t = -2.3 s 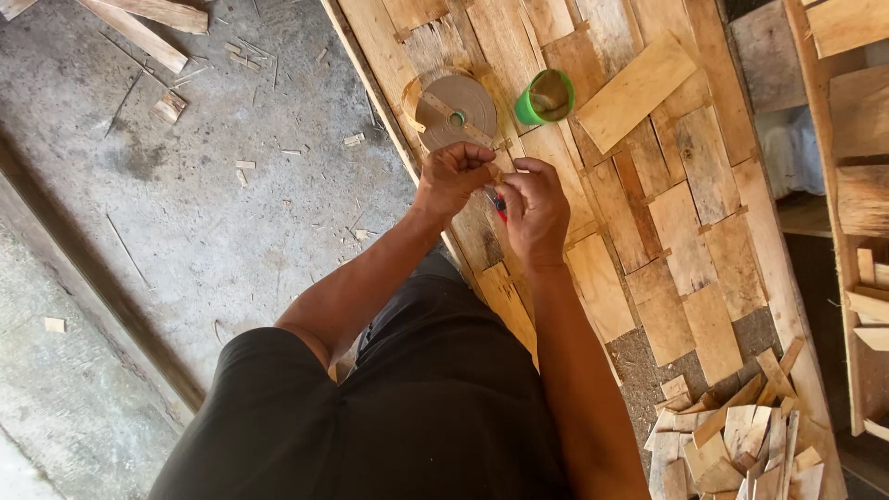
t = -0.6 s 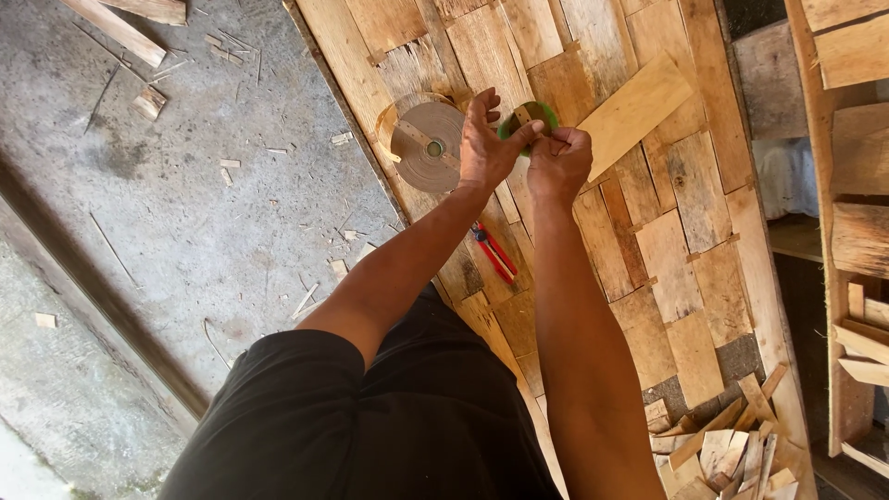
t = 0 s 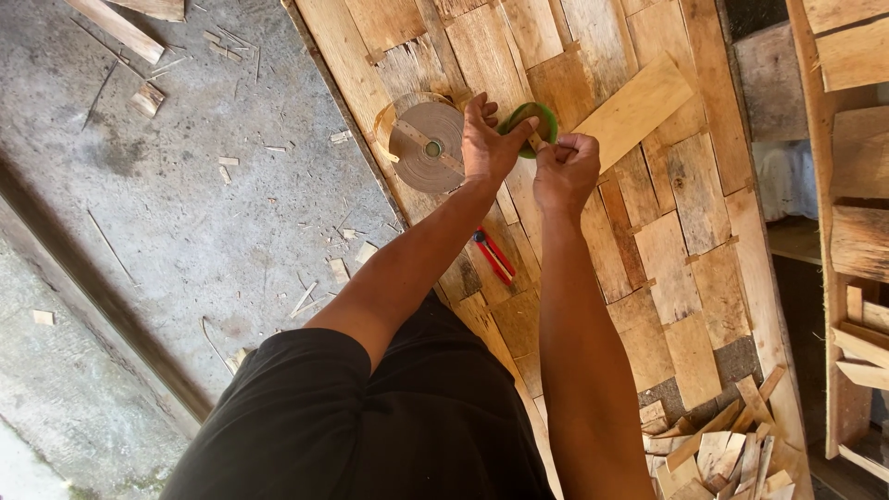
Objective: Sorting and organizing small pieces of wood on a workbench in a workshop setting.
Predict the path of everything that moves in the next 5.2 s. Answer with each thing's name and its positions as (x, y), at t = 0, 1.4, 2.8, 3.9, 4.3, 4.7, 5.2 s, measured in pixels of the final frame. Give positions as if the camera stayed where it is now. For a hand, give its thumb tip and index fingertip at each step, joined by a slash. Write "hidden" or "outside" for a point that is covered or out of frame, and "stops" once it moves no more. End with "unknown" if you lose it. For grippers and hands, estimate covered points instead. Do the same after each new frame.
red utility knife: (493, 256) (493, 256) (493, 256) (486, 224) (485, 244) (555, 275) (529, 260)
short strip of brown paper tape: (535, 139) (524, 118) (519, 175) (445, 201) (459, 210) (483, 228) (500, 254)
left hand: (535, 120)/(484, 95) (512, 124)/(507, 117) (505, 181)/(489, 166) (451, 205)/(452, 194) (462, 214)/(463, 198) (483, 241)/(494, 218) (498, 264)/(516, 243)
right hand: (542, 142)/(560, 140) (523, 119)/(580, 106) (540, 165)/(560, 145) (490, 240)/(507, 224) (486, 251)/(500, 245) (563, 288)/(561, 274) (545, 278)/(548, 267)

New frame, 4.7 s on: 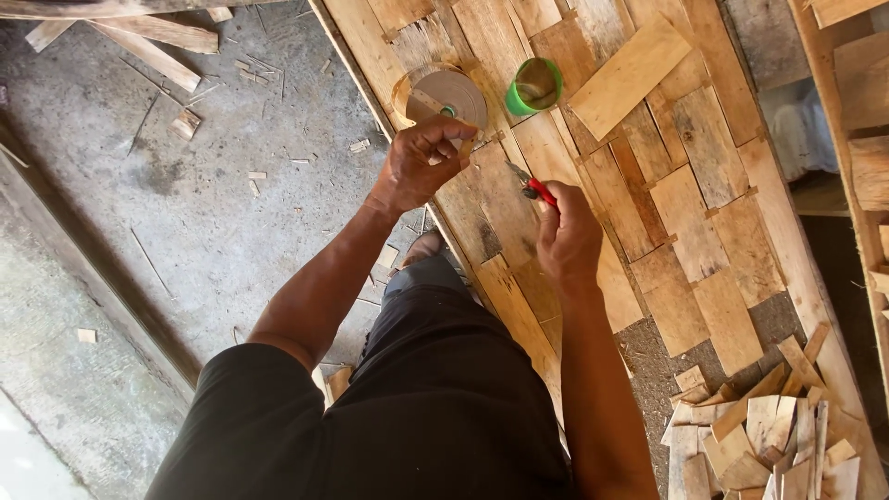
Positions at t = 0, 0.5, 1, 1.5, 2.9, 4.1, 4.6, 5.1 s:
red utility knife: (540, 192) (517, 186) (500, 185) (520, 197) (505, 209) stops
short strip of brown paper tape: (465, 146) (482, 166) (474, 170) (451, 139) (514, 252) (638, 279) (626, 271) (622, 272)
left hand: (467, 161)/(474, 134) (482, 179)/(496, 152) (479, 176)/(492, 161) (452, 156)/(460, 122) (528, 256)/(545, 214) (583, 325)/(586, 304) (592, 311)/(598, 283) (594, 299)/(614, 272)
right hand: (548, 198)/(545, 185) (531, 194)/(532, 182) (520, 195)/(516, 181) (530, 208)/(528, 197) (511, 255)/(513, 253) (640, 281)/(642, 279) (630, 272)/(630, 273) (629, 268)/(631, 270)

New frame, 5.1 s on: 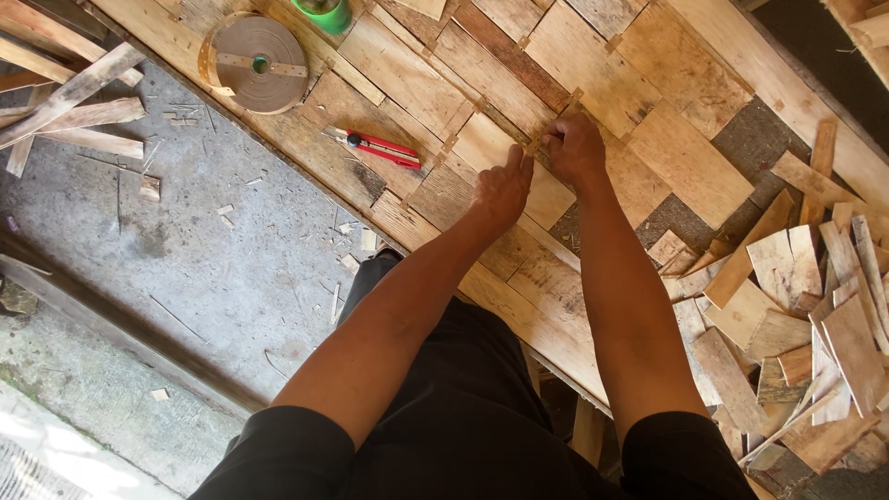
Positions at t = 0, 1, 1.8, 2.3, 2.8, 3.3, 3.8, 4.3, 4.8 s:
left hand: (520, 191)/(525, 151) (518, 178)/(520, 144) (508, 183)/(518, 142) (512, 163)/(516, 121) (433, 154)/(421, 113) (429, 147)/(418, 87) (452, 100)/(441, 81) (388, 81)/(398, 94) (393, 191)/(371, 160)
right hand: (544, 138)/(548, 139) (550, 132)/(549, 134) (540, 123)/(555, 123) (523, 140)/(554, 126) (548, 131)/(551, 125) (483, 160)/(482, 171) (472, 147)/(477, 145) (501, 55)/(504, 58) outside

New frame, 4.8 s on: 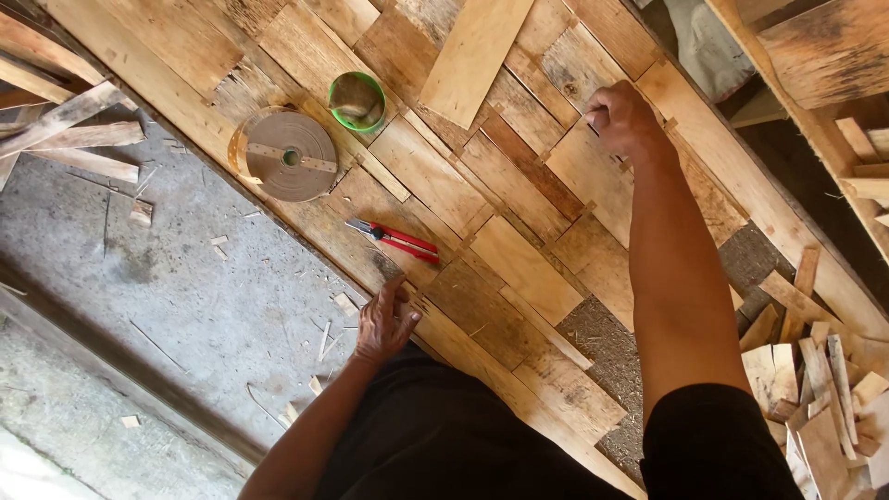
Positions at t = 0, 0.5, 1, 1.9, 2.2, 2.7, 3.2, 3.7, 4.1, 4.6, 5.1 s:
left hand: (419, 310)/(400, 274) (424, 313)/(398, 267) (427, 310)/(400, 267) (423, 309)/(403, 273) (423, 310)/(403, 275) (423, 311)/(404, 274) (421, 312)/(406, 276) (393, 309)/(385, 288) (368, 334)/(358, 337) (330, 332)/(320, 326) (365, 337)/(356, 330)
right hand: (594, 116)/(592, 118) (590, 115)/(593, 118) (596, 122)/(590, 122) (576, 121)/(598, 115) (582, 115)/(602, 112) (584, 115)/(607, 111) (581, 120)/(607, 110) (546, 238)/(552, 233) (468, 366)/(470, 359) (468, 414)/(475, 405) (567, 460)/(584, 456)

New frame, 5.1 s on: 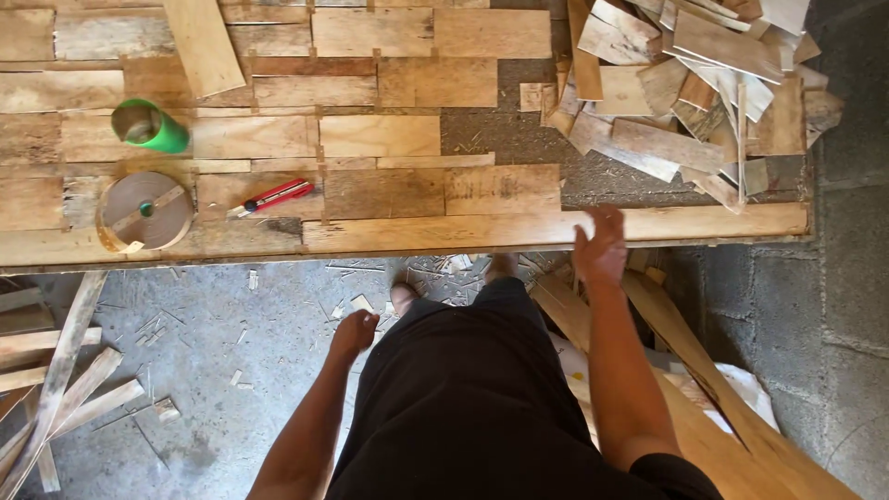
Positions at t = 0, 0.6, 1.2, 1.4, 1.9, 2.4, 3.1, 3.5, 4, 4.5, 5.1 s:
narrow grey-brown wood strip: (667, 144) (678, 142) (613, 135) (619, 132) (681, 142) (631, 121) (589, 141) (569, 144) (465, 127) (322, 30) (335, 58)
left hand: (377, 315)/(371, 320) (541, 187)/(534, 185) (570, 144)/(554, 132) (584, 141)/(553, 125) (672, 157)/(692, 114) (615, 119)/(614, 83) (542, 102)/(524, 88) (525, 99)/(501, 92) (466, 167)/(460, 156) (314, 71)/(312, 69) (317, 63)/(303, 56)
right hand: (577, 227)/(583, 210) (650, 173)/(661, 140) (620, 175)/(632, 133) (624, 182)/(632, 140) (620, 173)/(639, 134) (608, 180)/(624, 133) (645, 146)/(611, 146) (586, 173)/(570, 184) (535, 171)/(523, 173) (536, 195)/(531, 194) (603, 179)/(605, 171)

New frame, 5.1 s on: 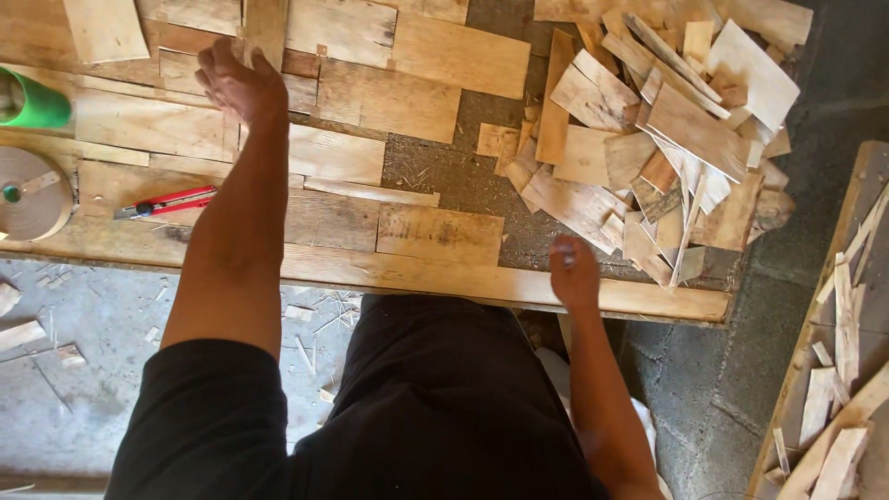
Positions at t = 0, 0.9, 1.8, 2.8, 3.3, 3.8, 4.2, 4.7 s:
wide mottled wood slat: (572, 206) (584, 219) (747, 211) (620, 157) (576, 145) (661, 158) (578, 205) (631, 222)
pale rectangular wood piece: (585, 156) (585, 156) (584, 196) (556, 175) (559, 175) (650, 196) (585, 219) (643, 244)
left hand: (254, 57)/(237, 47) (544, 186)/(549, 181) (535, 192)/(535, 175) (533, 179)/(541, 186) (535, 176)/(552, 182) (508, 172)/(514, 182) (572, 196)/(546, 185) (635, 244)/(630, 211)
right hand: (552, 250)/(558, 240) (619, 265)/(619, 240) (751, 273)/(803, 264) (646, 212)/(631, 179) (597, 203)/(595, 188) (674, 233)/(678, 210) (616, 244)/(619, 215) (624, 253)/(639, 229)

